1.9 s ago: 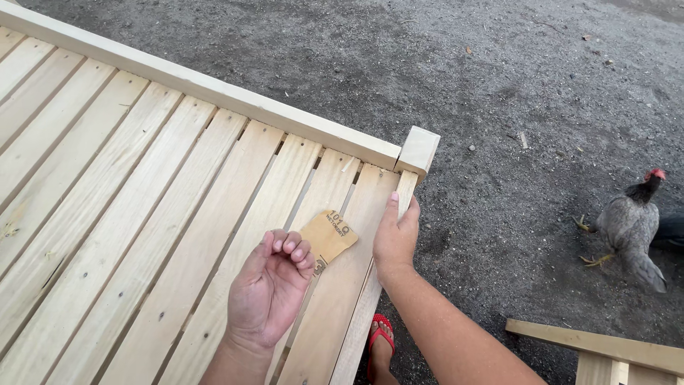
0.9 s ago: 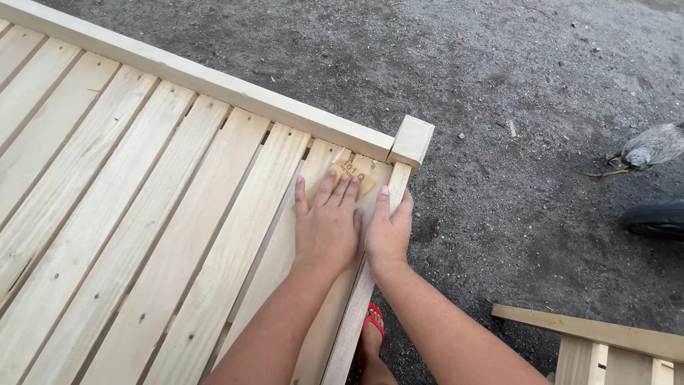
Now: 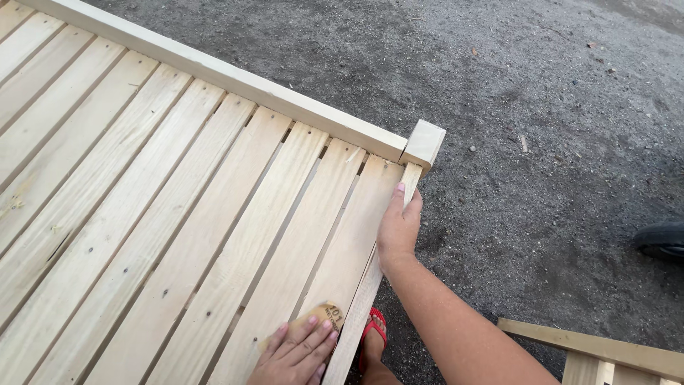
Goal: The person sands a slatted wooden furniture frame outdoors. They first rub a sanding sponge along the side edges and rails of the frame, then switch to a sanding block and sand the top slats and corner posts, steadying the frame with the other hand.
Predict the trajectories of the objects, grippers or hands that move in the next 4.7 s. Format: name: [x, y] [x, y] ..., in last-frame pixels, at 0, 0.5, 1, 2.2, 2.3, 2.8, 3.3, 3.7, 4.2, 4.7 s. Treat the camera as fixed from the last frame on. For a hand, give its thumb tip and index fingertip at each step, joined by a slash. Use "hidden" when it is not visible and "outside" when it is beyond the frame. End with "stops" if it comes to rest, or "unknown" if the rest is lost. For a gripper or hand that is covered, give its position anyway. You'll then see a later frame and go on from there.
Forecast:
small tan sandpaper piece: [308, 327] [362, 199] [319, 298] outside outside outside [380, 196] [368, 218] outside [389, 178]
left hand: [325, 352]/[336, 325] [371, 233]/[383, 206] [324, 339]/[340, 307] outside outside outside/[307, 359] [379, 199]/[374, 191] [362, 229]/[360, 221] outside [385, 181]/[383, 175]
right hand: [401, 187]/[410, 184] [409, 183]/[412, 181] [409, 181]/[409, 182] [374, 284]/[362, 270] [373, 287]/[369, 270] [372, 307]/[368, 288] [365, 273]/[374, 271] [366, 272]/[376, 261] [372, 263]/[381, 248] [366, 282]/[377, 264]

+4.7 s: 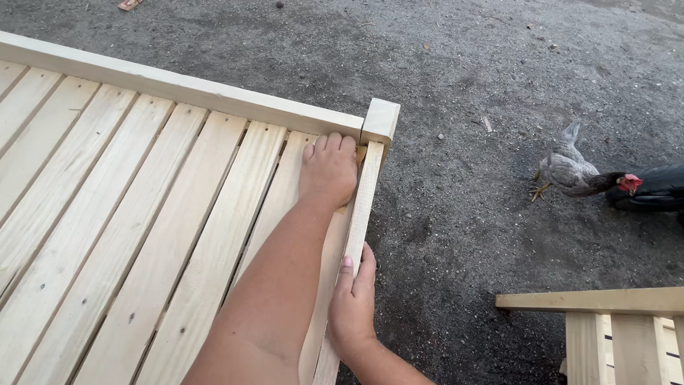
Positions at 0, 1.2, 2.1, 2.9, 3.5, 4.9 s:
small tan sandpaper piece: [356, 155] [340, 171] [311, 320] [306, 281] hidden [349, 168]
left hand: [353, 158]/[350, 154] [336, 183]/[335, 173] [307, 332]/[303, 320] [307, 301]/[304, 291] [331, 261]/[330, 252] [349, 171]/[345, 166]
right hand: [350, 259]/[359, 242] [352, 252]/[360, 235] [355, 238]/[363, 224] [349, 245]/[363, 230] [348, 253]/[357, 234] [346, 258]/[357, 240]

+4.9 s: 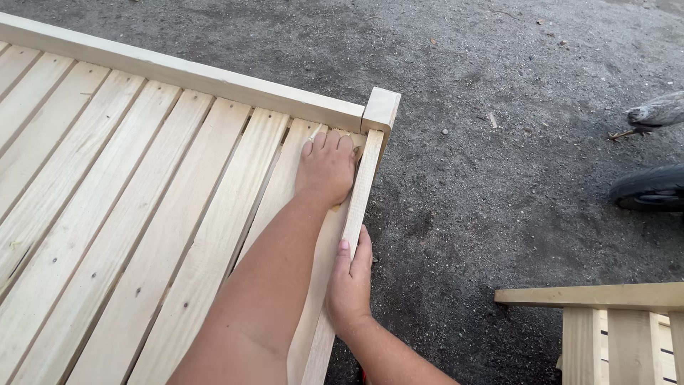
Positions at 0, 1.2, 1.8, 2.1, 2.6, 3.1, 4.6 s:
small tan sandpaper piece: [352, 156] [314, 163] [233, 340] [243, 330] outside [247, 261] [256, 237]
left hand: [351, 158]/[348, 154] [311, 163]/[303, 160] [219, 379]/[216, 355] [261, 355]/[221, 313] outside [277, 263]/[278, 239] [265, 251]/[247, 235]
right hand: [346, 243]/[358, 226] [349, 241]/[364, 226] [352, 227]/[365, 213] [356, 220]/[362, 208] [356, 216]/[365, 204] [347, 219]/[377, 187] [329, 172]/[342, 133]

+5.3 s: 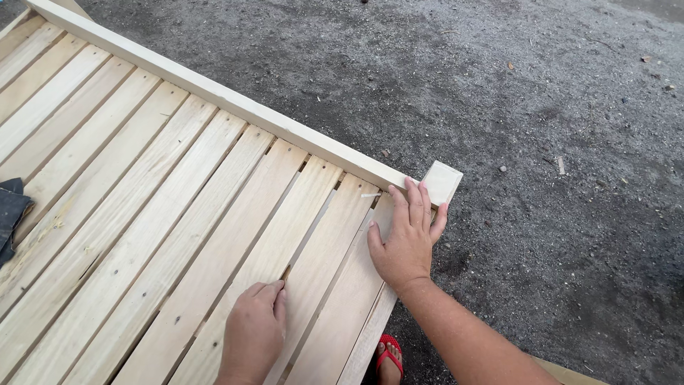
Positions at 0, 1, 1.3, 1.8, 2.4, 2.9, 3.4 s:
small tan sandpaper piece: [284, 278] [297, 273] [318, 238] [293, 317] [335, 237] [347, 206] [269, 361]
left hand: [283, 292]/[280, 284] [298, 283]/[293, 261] [317, 253]/[313, 232] [299, 341]/[300, 314] [339, 270]/[346, 232] [350, 240]/[353, 201] [279, 377]/[293, 344]

